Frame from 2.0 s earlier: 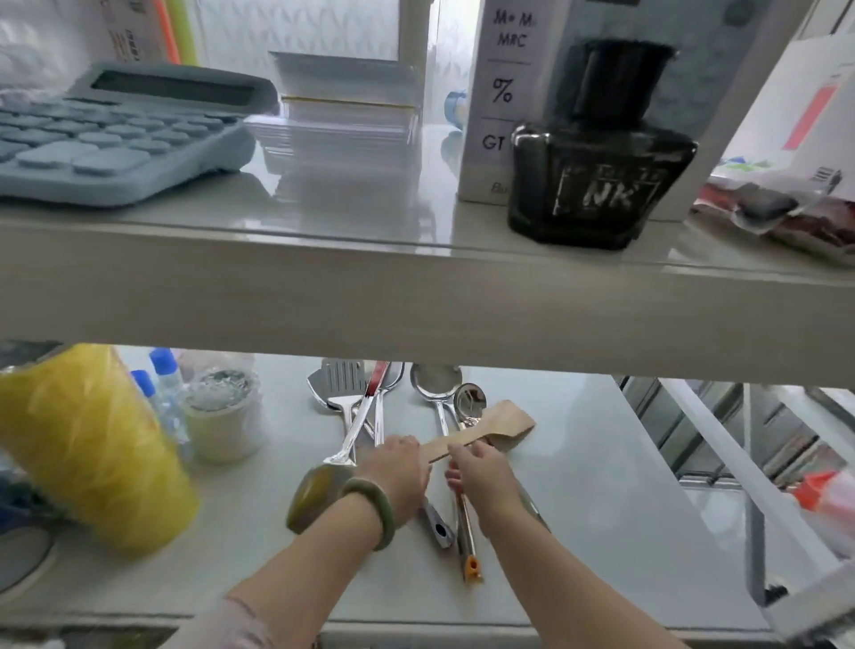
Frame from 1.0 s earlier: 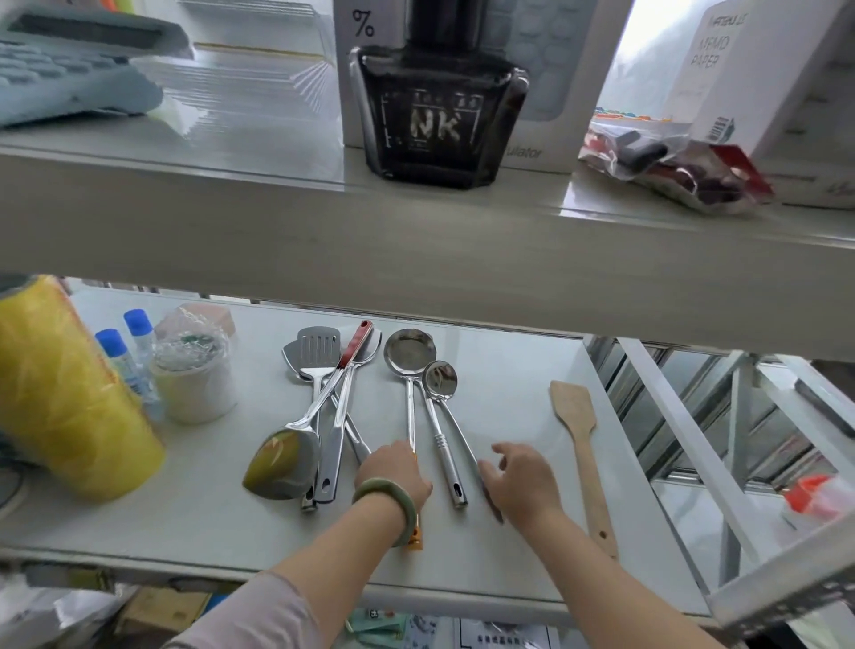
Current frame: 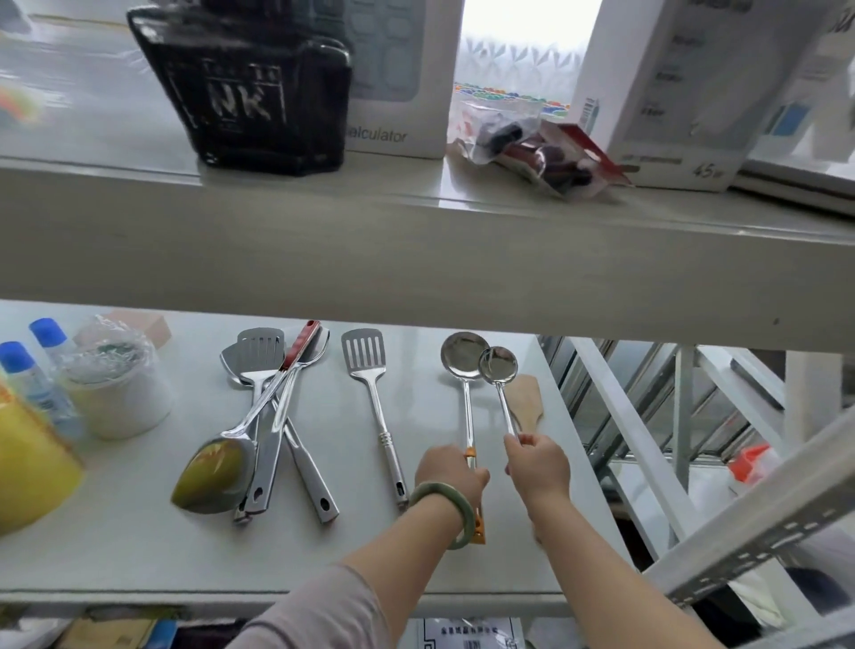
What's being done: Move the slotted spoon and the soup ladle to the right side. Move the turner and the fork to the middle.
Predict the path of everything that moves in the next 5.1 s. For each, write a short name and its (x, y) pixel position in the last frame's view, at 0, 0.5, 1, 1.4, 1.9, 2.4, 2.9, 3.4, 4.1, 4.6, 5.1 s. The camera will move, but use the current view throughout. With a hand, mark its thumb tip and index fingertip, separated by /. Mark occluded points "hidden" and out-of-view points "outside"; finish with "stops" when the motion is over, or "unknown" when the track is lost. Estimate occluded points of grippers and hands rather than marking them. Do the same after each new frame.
large steel ladle with orange-trimmed handle: (469, 428) (494, 438) (479, 441) stops
slotted steel turner: (381, 415) (381, 415) (381, 415) (368, 413) (346, 414) (267, 394) (238, 400) (252, 393) (400, 408) (448, 420) (442, 440)
slotted steel turner: (252, 418) (252, 418) (252, 418) (252, 418) (251, 416) (240, 418) (223, 414) (219, 396) (415, 404) (454, 431) (438, 436)
steel spatula with red-labelled handle: (250, 419) (250, 419) (250, 419) (250, 419) (250, 419) (250, 419) (250, 419) (250, 419) (250, 419) (250, 419) (240, 435)
left hand: (481, 467)/(467, 475) (512, 485)/(498, 494) (398, 425)/(398, 395) (235, 412)/(240, 388) (248, 422)/(252, 417) (263, 434)/(257, 422) (239, 431)/(223, 438) (234, 402)/(223, 393) (420, 437)/(430, 440) (463, 471)/(473, 461) (241, 384)/(258, 367)
right hand: (511, 437)/(505, 446) (511, 453)/(503, 459) (451, 435)/(457, 404) (377, 452)/(392, 423) (355, 448)/(355, 450) (278, 436)/(293, 408) (248, 443)/(259, 417) (253, 426)/(277, 400) (410, 451)/(407, 425) (464, 465)/(458, 461) (383, 428)/(394, 389)

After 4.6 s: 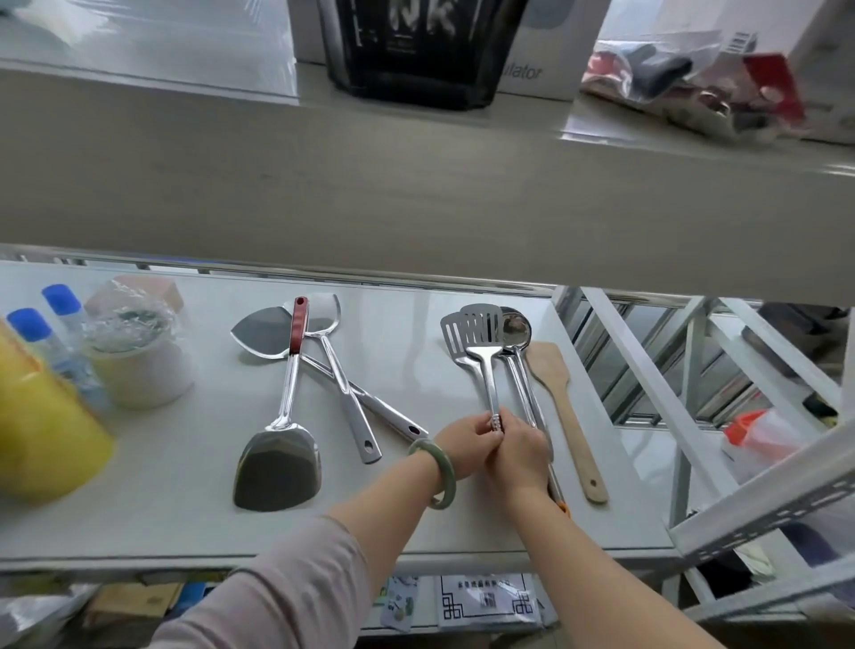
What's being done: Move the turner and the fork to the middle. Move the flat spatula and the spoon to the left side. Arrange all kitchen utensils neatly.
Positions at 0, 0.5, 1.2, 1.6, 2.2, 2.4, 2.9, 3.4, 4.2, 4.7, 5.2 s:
slotted steel turner: (486, 388) (484, 408) (484, 408) (484, 408) (484, 408) (484, 408) (484, 408) (484, 408) (484, 408) (510, 411) (515, 408)
steel spatula with red-labelled handle: (287, 403) (279, 403) (283, 403) (287, 371) (324, 371) (318, 398) (317, 408) (311, 408) (420, 396) (443, 389) (455, 389)
solid steel spatula: (341, 381) (341, 381) (341, 381) (318, 377) (362, 388) (351, 380) (335, 388) (329, 406) (430, 398) (456, 393) (466, 389)
solid steel spatula: (341, 376) (341, 376) (325, 373) (324, 369) (371, 375) (367, 374) (355, 376) (347, 379) (447, 385) (478, 387) (489, 382)
left hand: (501, 437)/(507, 428) (273, 352)/(289, 336) (273, 399)/(307, 386) (292, 378)/(310, 371) (355, 319)/(362, 336) (323, 336)/(337, 348) (309, 382)/(323, 369) (326, 440)/(326, 432) (432, 433)/(419, 430) (507, 429)/(462, 386) (515, 430)/(479, 383)
right hand: (499, 431)/(492, 428) (419, 396)/(428, 358) (348, 418)/(352, 386) (362, 420)/(373, 389) (408, 433)/(410, 402) (400, 435)/(401, 418) (366, 431)/(384, 434) (351, 427)/(365, 432) (440, 422)/(455, 416) (533, 443)/(541, 406) (543, 439)/(545, 403)

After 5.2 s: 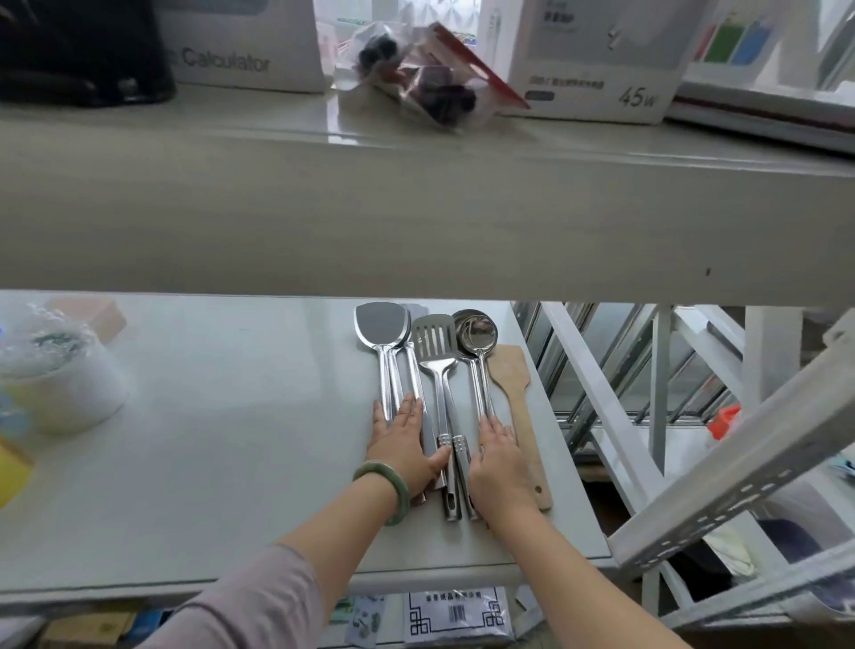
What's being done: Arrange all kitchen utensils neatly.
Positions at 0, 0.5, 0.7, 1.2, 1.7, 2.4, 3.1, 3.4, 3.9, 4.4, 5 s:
slotted steel turner: (453, 416) (464, 416) (458, 412) (458, 412) (458, 412) (458, 412) (458, 412) (458, 412) (446, 407) (443, 424) (384, 415)
slotted steel turner: (442, 413) (451, 414) (451, 414) (451, 414) (451, 414) (451, 414) (451, 414) (451, 414) (439, 402) (429, 423) (318, 407)
steel spatula with red-labelled handle: (387, 399) (400, 400) (398, 399) (398, 402) (381, 396) (216, 388) (146, 408) (141, 412) stops
solid steel spatula: (399, 399) (412, 401) (411, 401) (408, 403) (394, 395) (239, 388) (192, 410) stops
solid steel spatula: (418, 391) (432, 395) (432, 394) (423, 394) (410, 392) (258, 383) (220, 402) (223, 405) stops
left hand: (449, 439)/(417, 391) (423, 430)/(394, 391) (396, 443)/(377, 407) (406, 439)/(413, 448) (395, 430)/(394, 449) (221, 425)/(232, 434) (137, 450)/(151, 451) (128, 454)/(124, 449) (300, 445)/(302, 407) (426, 486)/(423, 475) (322, 465)/(308, 460)
right hand: (480, 447)/(485, 409) (480, 430)/(482, 392) (449, 423)/(446, 385) (420, 429)/(429, 396) (395, 419)/(390, 423) (235, 420)/(225, 421) (192, 441)/(197, 447) (199, 447)/(220, 447) (417, 435)/(422, 404) (444, 463)/(446, 423) (368, 466)/(384, 437)

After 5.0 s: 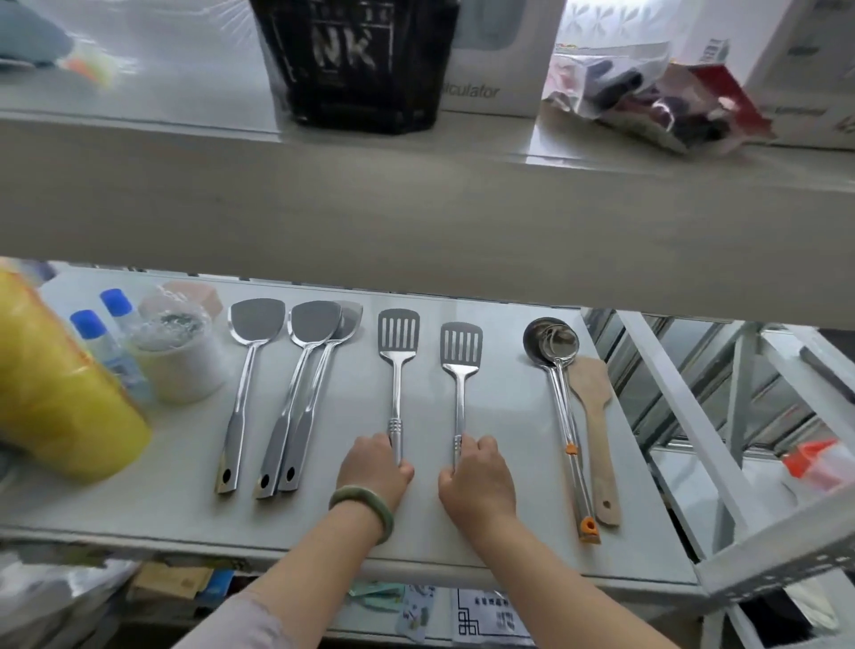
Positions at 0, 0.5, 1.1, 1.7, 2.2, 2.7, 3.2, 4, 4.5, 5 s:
large steel ladle with orange-trimmed handle: (565, 424) (565, 424) (564, 424) (535, 419) (504, 417) (490, 400) (500, 401) (511, 402) stops
small steel ladle: (570, 405) (570, 405) (567, 408) (552, 401) (534, 398) (542, 417) (555, 426) stops
slotted steel turner: (460, 415) (415, 405) (416, 401) (416, 401) (416, 401) (416, 401) (416, 401) (416, 401) (413, 399) (444, 403)
slotted steel turner: (397, 401) (366, 395) (369, 391) (369, 391) (369, 391) (369, 391) (369, 391) (369, 391) (374, 390) (411, 390)
left hand: (404, 457)/(388, 450) (364, 448)/(354, 432) (498, 462)/(491, 434) (543, 478)/(532, 456) (518, 485)/(502, 474) (506, 462)/(490, 462) (516, 464)/(498, 462) (268, 435)/(274, 404) (258, 441)/(264, 407) (248, 444)/(266, 401)
right hand: (449, 463)/(461, 436) (398, 445)/(415, 420) (581, 449)/(571, 424) (527, 446)/(538, 457) (546, 428)/(544, 420) (548, 455)/(551, 453) (608, 469)/(598, 444) (340, 427)/(341, 393) (367, 428)/(369, 400) (346, 412)/(364, 375)

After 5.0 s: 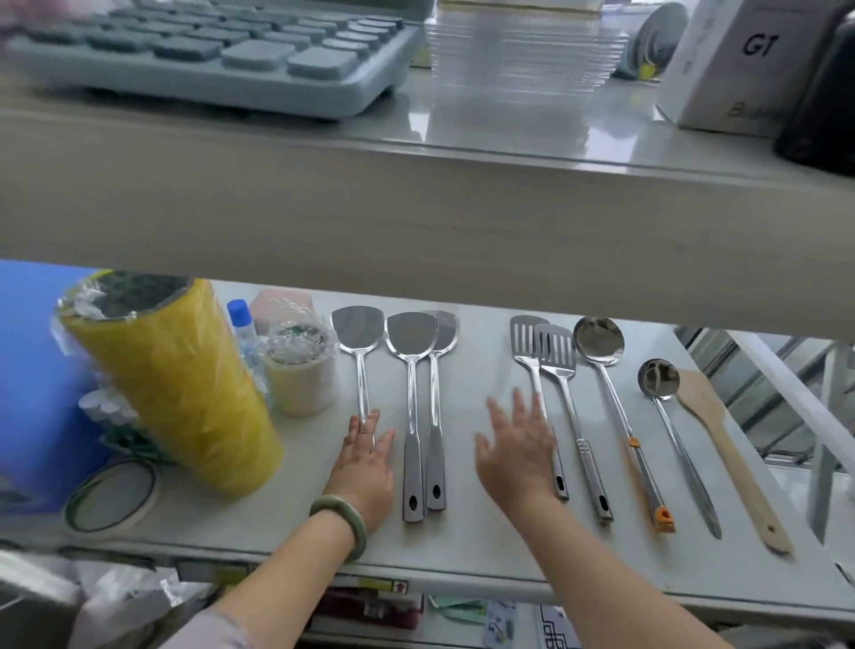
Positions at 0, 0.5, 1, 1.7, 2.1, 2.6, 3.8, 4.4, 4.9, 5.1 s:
large steel ladle with orange-trimmed handle: (624, 418) (624, 418) (624, 418) (624, 418) (624, 418) (624, 418) (624, 418) (644, 416) (662, 422) (663, 421)
small steel ladle: (680, 444) (680, 444) (680, 444) (680, 444) (680, 444) (680, 444) (680, 444) (680, 444) (690, 447) (706, 453)
slotted steel turner: (574, 419) (574, 419) (574, 419) (574, 419) (574, 419) (574, 419) (599, 418) stops
solid steel spatula: (436, 407) (447, 403) (483, 404) (483, 404) (483, 403) (483, 406) stops
left hand: (381, 459)/(389, 415) (386, 461)/(390, 419) (381, 449)/(379, 415) (363, 450)/(346, 425) (389, 442)/(368, 404) (436, 473)/(424, 428) (566, 477)/(544, 447) (582, 467)/(554, 428) (697, 490)/(656, 471) (708, 492)/(662, 471)
right hand: (480, 429)/(491, 390) (444, 447)/(441, 409) (414, 438)/(432, 407) (420, 439)/(430, 446) (454, 431)/(471, 415) (478, 457)/(490, 447) (615, 458)/(619, 466) (667, 442)/(663, 435) (706, 478)/(698, 473) (721, 485)/(712, 489)

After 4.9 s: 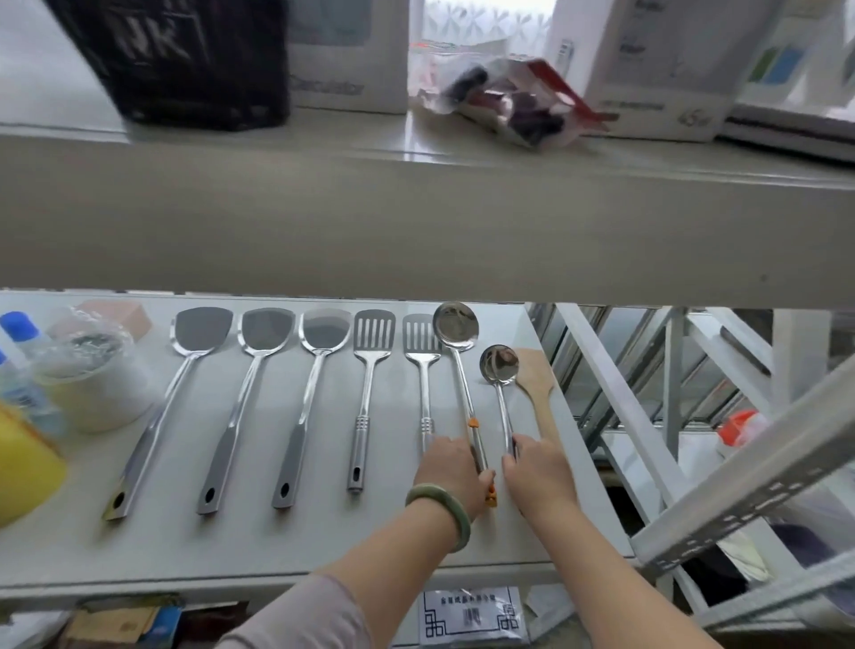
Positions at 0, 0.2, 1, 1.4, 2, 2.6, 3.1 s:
wooden spatula: (546, 422) (546, 422) (556, 430) (562, 438) stops
large steel ladle with orange-trimmed handle: (468, 400) (473, 399) (490, 401) stops
small steel ladle: (506, 422) (518, 425) (531, 441) (531, 441) (529, 437) stops
left hand: (491, 462)/(465, 448) (504, 463)/(474, 448) (513, 465)/(491, 453) (512, 466)/(493, 455) (511, 473)/(490, 466) (433, 442)/(421, 414) (300, 502)/(300, 456)
right hand: (511, 449)/(510, 445) (523, 454)/(520, 459) (566, 464)/(568, 446) (575, 479)/(585, 453) (532, 471)/(529, 444) (489, 449)/(500, 413) (419, 480)/(410, 458)

